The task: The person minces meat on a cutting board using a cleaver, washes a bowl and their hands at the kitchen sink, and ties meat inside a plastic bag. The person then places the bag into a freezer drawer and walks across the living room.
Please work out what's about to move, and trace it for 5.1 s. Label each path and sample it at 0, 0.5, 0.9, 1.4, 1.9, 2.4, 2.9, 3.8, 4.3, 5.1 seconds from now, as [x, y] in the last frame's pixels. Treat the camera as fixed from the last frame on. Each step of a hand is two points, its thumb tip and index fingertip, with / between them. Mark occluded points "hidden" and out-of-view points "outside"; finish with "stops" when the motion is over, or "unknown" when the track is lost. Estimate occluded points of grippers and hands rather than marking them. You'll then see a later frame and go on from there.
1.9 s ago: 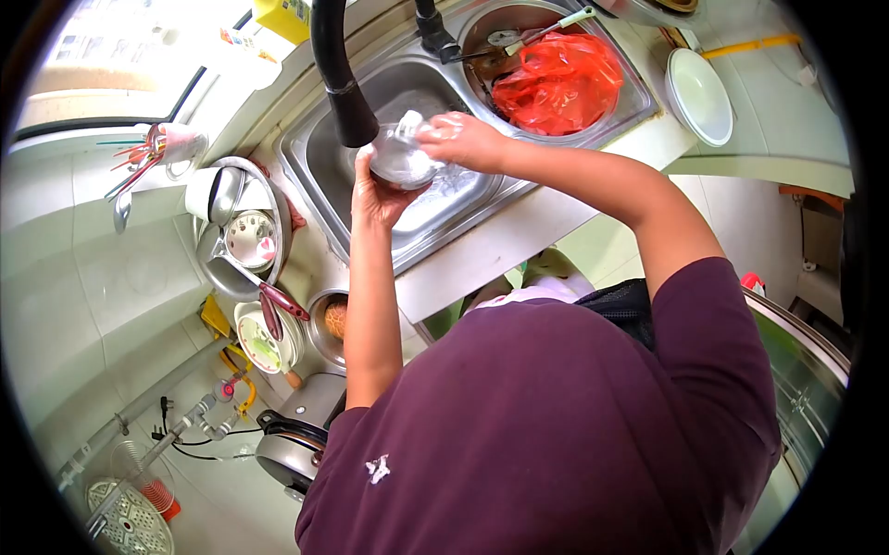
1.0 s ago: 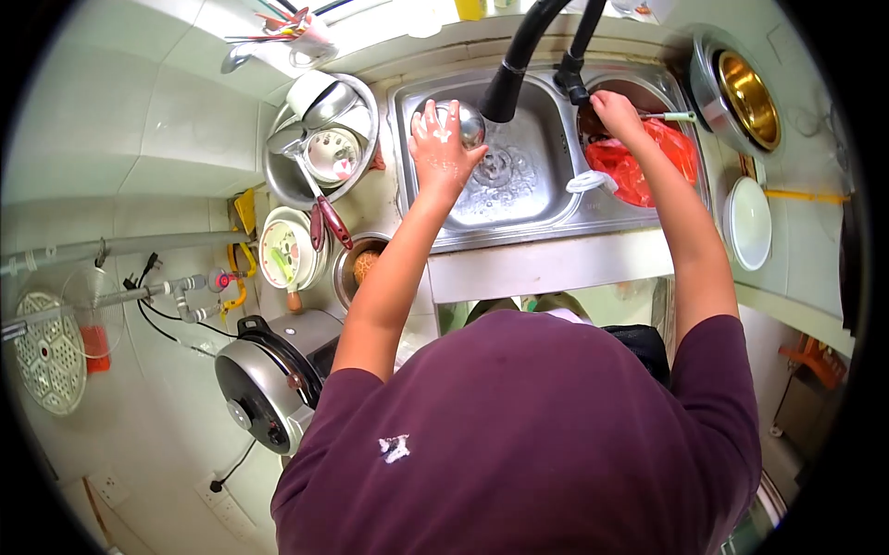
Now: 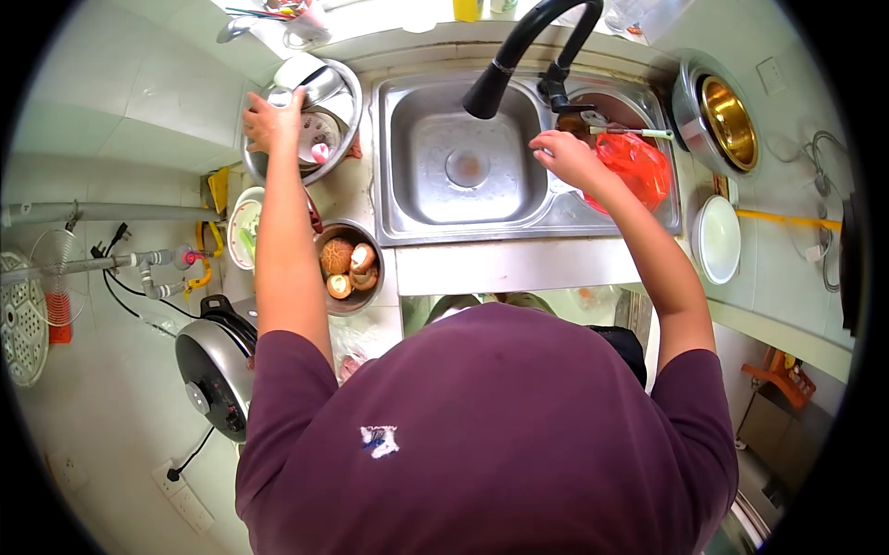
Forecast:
small steel bowl: [275, 111] [279, 129] [291, 133] [287, 149] [287, 149] [287, 149] [287, 149] hidden hidden hidden
clear plastic bag with meat: [360, 350] [360, 350] [360, 350] [360, 350] [360, 350] [369, 430] [378, 480] [556, 550] [583, 539] [573, 522]
left hand: [304, 90]/[248, 97] [270, 103]/[240, 112] [275, 117]/[256, 119] [438, 173]/[437, 161] [427, 303]/[406, 298] [366, 414]/[353, 418] [359, 459]/[357, 455] [530, 533]/[521, 528] [574, 528]/[566, 523] [570, 516]/[569, 514]
right hand: [538, 155]/[534, 146] [520, 150]/[512, 146] [534, 138]/[521, 135] [575, 199]/[566, 207] [504, 239]/[493, 219] [354, 364]/[346, 364] [324, 455]/[313, 446] outside [572, 548]/[572, 548] [576, 532]/[576, 531]

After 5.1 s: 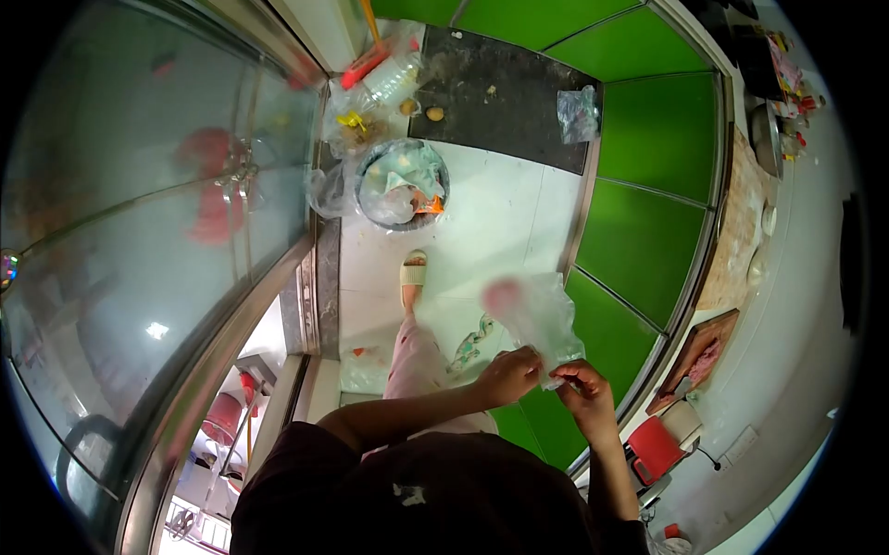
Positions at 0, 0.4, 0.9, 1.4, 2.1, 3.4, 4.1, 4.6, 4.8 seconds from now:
clear plastic bag with meat: [532, 314] [528, 312] [512, 333] [357, 531] [122, 475] hidden hidden hidden hidden
left hand: [540, 370]/[538, 368] [539, 365]/[538, 360] [511, 378]/[511, 372] outside [147, 529]/[147, 525] unknown
right hand: [558, 389]/[554, 374] [562, 379]/[557, 364] [567, 349]/[582, 307] [387, 496]/[350, 479] [108, 435]/[104, 426] unknown

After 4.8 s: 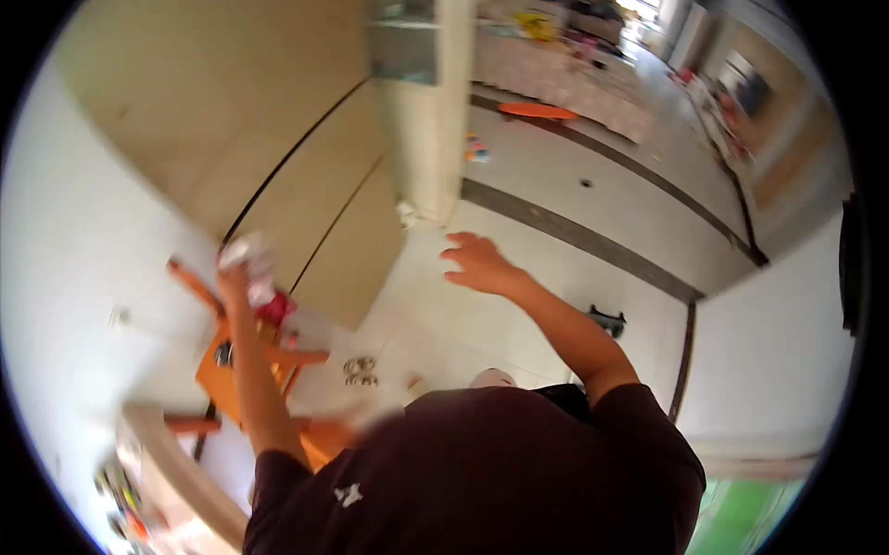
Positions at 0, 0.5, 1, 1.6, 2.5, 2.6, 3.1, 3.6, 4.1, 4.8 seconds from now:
clear plastic bag with meat: [250, 266] [286, 294] [353, 306] [285, 234] [286, 235] [286, 224] [288, 193] hidden hidden hidden
beige freezer door: [308, 194] [335, 188] [435, 163] [456, 130] [453, 119] [453, 119] [453, 119] [453, 119] [453, 119] [476, 117]
clear plastic freezer drawer: hidden hidden [301, 172] [301, 172] [313, 170] [323, 170] [341, 172] [322, 152] [309, 156] [359, 136]
left hand: [237, 262]/[229, 252] [269, 284]/[257, 273] [340, 306]/[330, 293] [269, 228]/[260, 228] [269, 233]/[259, 238] [267, 222]/[259, 224] [270, 195]/[270, 201] [290, 213]/[293, 209] [266, 239]/[272, 230] [414, 119]/[410, 116]
right hand: [446, 280]/[441, 261] [438, 240]/[431, 228] [515, 170]/[510, 169] [513, 90]/[516, 83] [311, 168]/[310, 169] [322, 173]/[322, 173] [347, 189]/[345, 188] [324, 173]/[320, 170] [284, 167]/[279, 164] [504, 96]/[517, 103]

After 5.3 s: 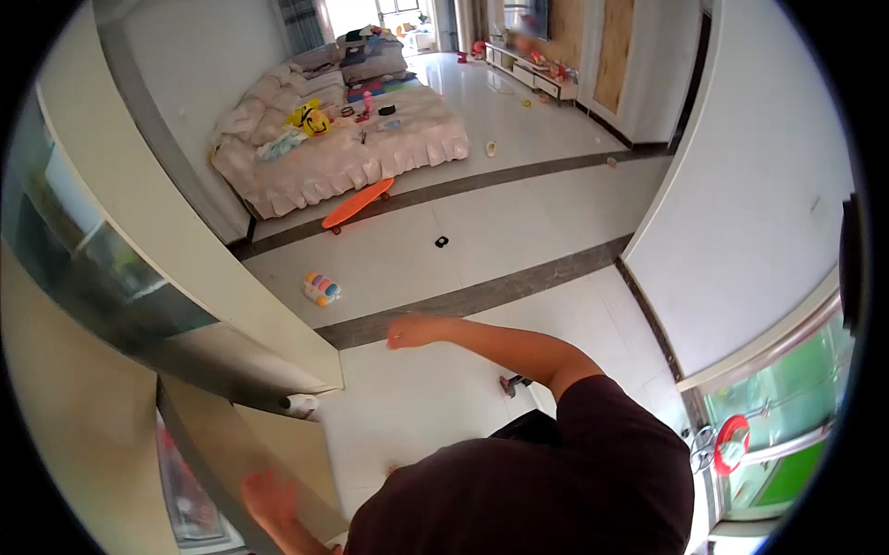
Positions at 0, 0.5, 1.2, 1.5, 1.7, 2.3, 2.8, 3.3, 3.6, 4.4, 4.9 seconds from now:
beige freezer door: [236, 465] [202, 468] [238, 148] hidden hidden hidden hidden hidden hidden hidden hidden
left hand: [238, 479]/[247, 467] [183, 508]/[188, 518] [281, 218]/[280, 213] [349, 61]/[361, 34] [397, 44]/[409, 24] [444, 11]/[450, 2] [484, 11]/[490, 5] [482, 11]/[485, 7] [478, 7]/[481, 4] [459, 6]/[459, 3] [434, 55]/[433, 58]
right hand: [385, 350]/[390, 344] [374, 109]/[343, 68] [348, 78]/[338, 60] [402, 56]/[385, 43] [435, 38]/[421, 27] [474, 3]/outside [504, 9]/[498, 3] [498, 7]/[493, 3] [493, 3]/outside [480, 15]/[479, 12] [518, 64]/[519, 64]

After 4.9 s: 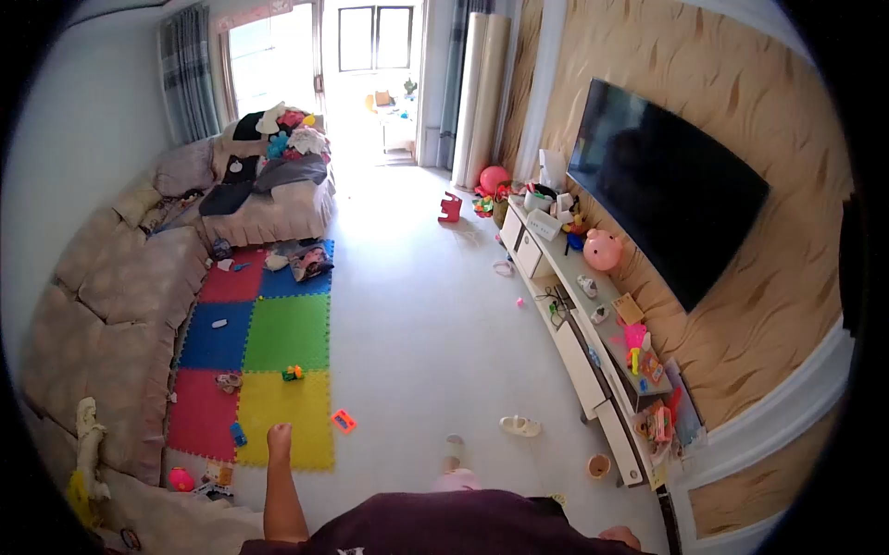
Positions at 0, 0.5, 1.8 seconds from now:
left hand: [288, 424]/[289, 430] [330, 416]/[330, 422] [345, 199]/[341, 205]
right hand: [602, 529]/[604, 534] [480, 253]/[481, 256] [426, 150]/[427, 153]

